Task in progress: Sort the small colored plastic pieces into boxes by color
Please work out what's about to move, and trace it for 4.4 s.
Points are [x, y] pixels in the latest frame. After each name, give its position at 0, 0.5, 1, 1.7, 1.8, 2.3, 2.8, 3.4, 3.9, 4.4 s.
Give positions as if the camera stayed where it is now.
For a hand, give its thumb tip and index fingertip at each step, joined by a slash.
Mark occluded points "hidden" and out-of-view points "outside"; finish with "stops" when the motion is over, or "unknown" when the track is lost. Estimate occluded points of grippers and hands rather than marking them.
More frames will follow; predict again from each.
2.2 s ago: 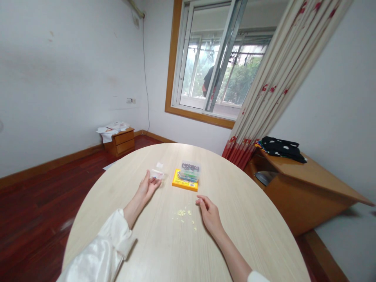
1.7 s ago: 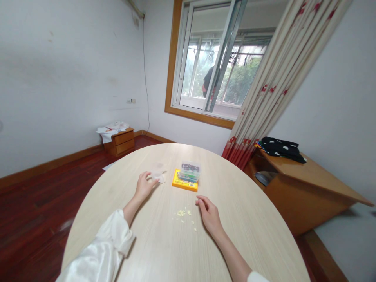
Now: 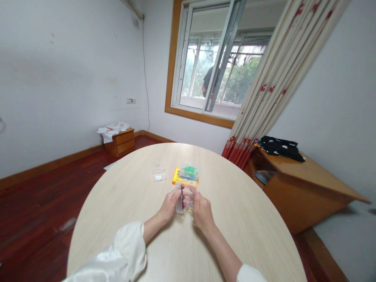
clear hinged plastic box: [184, 198] [188, 197] [190, 201] [162, 179] [157, 178] [145, 177] [141, 175] [138, 173] stops
clear hinged plastic box: [189, 170] [189, 170] [189, 170] [189, 170] [189, 170] [189, 170] [189, 170] [185, 172] [168, 193] [171, 198]
left hand: [182, 190]/[187, 193] [185, 196]/[188, 192] [188, 213]/[193, 193] [158, 177]/[152, 172] [157, 178]/[149, 176] [149, 179]/[142, 182] [138, 182]/[138, 183] [145, 177]/[144, 175] [169, 190]/[174, 187] [167, 187]/[175, 185]
right hand: [192, 194]/[183, 191] [198, 195]/[193, 193] [201, 193]/[197, 193] [203, 192]/[202, 186] [203, 193]/[202, 186] [202, 193]/[200, 187] [194, 184]/[191, 177] [183, 175]/[185, 165] [169, 197]/[169, 184] [180, 193]/[172, 192]

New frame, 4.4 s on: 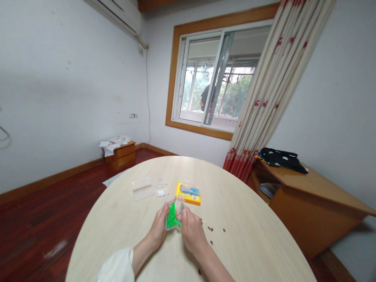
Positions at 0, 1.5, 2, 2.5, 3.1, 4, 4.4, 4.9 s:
clear hinged plastic box: [175, 215] [168, 201] [159, 197] [157, 197] [154, 188] [157, 192] stops
clear hinged plastic box: [190, 190] [190, 190] [187, 189] [188, 191] [200, 206] [183, 221] [183, 220] [190, 217]
left hand: [170, 203]/[178, 201] [173, 203]/[165, 195] [156, 196]/[152, 193] [158, 200]/[148, 190] [154, 192]/[144, 185] [187, 223]/[185, 210] [187, 222]/[182, 209] [189, 233]/[187, 203]
right hand: [183, 210]/[175, 209] [197, 202]/[194, 194] [187, 197]/[188, 180] [188, 193]/[190, 181] [199, 210]/[200, 193] [186, 229]/[184, 212] [188, 228]/[182, 214] [203, 214]/[196, 211]

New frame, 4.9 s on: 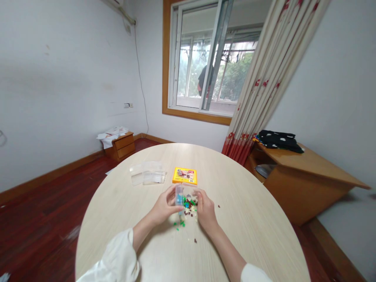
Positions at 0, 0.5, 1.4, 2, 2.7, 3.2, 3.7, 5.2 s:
clear hinged plastic box: [186, 197] [190, 207] [146, 174] [151, 171] stops
yellow hinged plastic box: [185, 176] [185, 176] [185, 176] [185, 176] [184, 176] [184, 177] [178, 192] [202, 193]
left hand: [185, 209]/[183, 185] [186, 225]/[196, 201] [141, 176]/[137, 172] [142, 179]/[137, 179] [146, 179]/[139, 181] [166, 186]/[162, 191] [175, 193]/[176, 192] [173, 202]/[181, 194]
right hand: [198, 193]/[192, 192] [201, 194]/[196, 188] [195, 195]/[192, 189] [193, 196]/[190, 191] [187, 184]/[186, 174] [186, 186]/[187, 169] unknown

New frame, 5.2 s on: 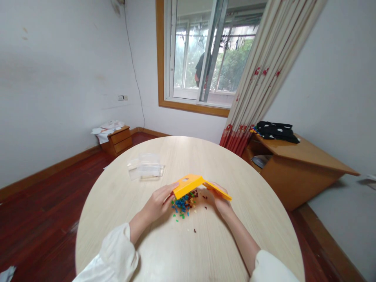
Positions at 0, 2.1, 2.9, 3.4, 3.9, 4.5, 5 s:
yellow hinged plastic box: [201, 186] [176, 167] stops
pile of small colored plastic pieces: [184, 204] [184, 204] [172, 200] [181, 204] [176, 198] [179, 195] [179, 195]
left hand: [172, 196]/[180, 187] [163, 181]/[163, 184] [155, 183]/[157, 184] [170, 229]/[165, 192] [177, 193]/[180, 183] [176, 201]/[179, 187] [169, 197]/[176, 185]

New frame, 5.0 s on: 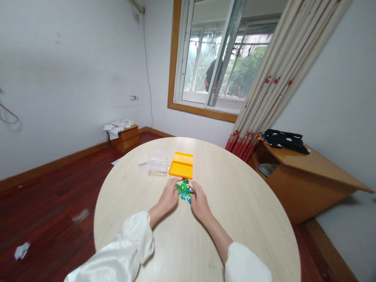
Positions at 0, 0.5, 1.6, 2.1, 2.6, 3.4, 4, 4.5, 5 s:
clear hinged plastic box: [158, 161] [158, 161] [158, 161] [158, 161] [158, 161] [159, 162] [171, 181] [208, 176] [208, 175]
left hand: [175, 191]/[182, 181] [177, 199]/[177, 202] [178, 213]/[178, 192] [174, 262]/[183, 221] [176, 241]/[183, 217] [149, 164]/[149, 167] [164, 179]/[160, 178] [169, 173]/[168, 172] [156, 167]/[157, 167]
right hand: [194, 194]/[190, 181] [190, 202]/[187, 202] [199, 216]/[198, 199] [192, 260]/[193, 225] [194, 246]/[194, 227] [212, 180]/[207, 182] [197, 187]/[195, 178] [211, 181]/[209, 183] [214, 182]/[212, 183]

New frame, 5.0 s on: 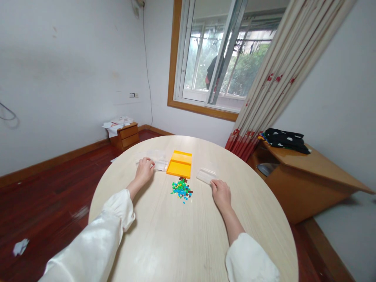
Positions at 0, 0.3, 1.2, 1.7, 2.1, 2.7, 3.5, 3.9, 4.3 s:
clear hinged plastic box: [157, 164] [157, 164] [154, 179] [155, 173] [159, 169] [154, 173] [155, 179] [128, 184] [121, 166]
left hand: [154, 165]/[155, 165] [155, 166]/[156, 168] [149, 187]/[149, 190] [152, 179]/[153, 181] [155, 177]/[157, 178] [155, 180]/[155, 180] [158, 187]/[154, 193] [132, 192]/[128, 198] [123, 175]/[127, 171]
right hand: [213, 182]/[211, 183] [210, 183]/[209, 183] [212, 184]/[210, 182] [212, 184]/[210, 182] [212, 185]/[211, 180] [210, 185]/[208, 180] [192, 193]/[186, 187] stops

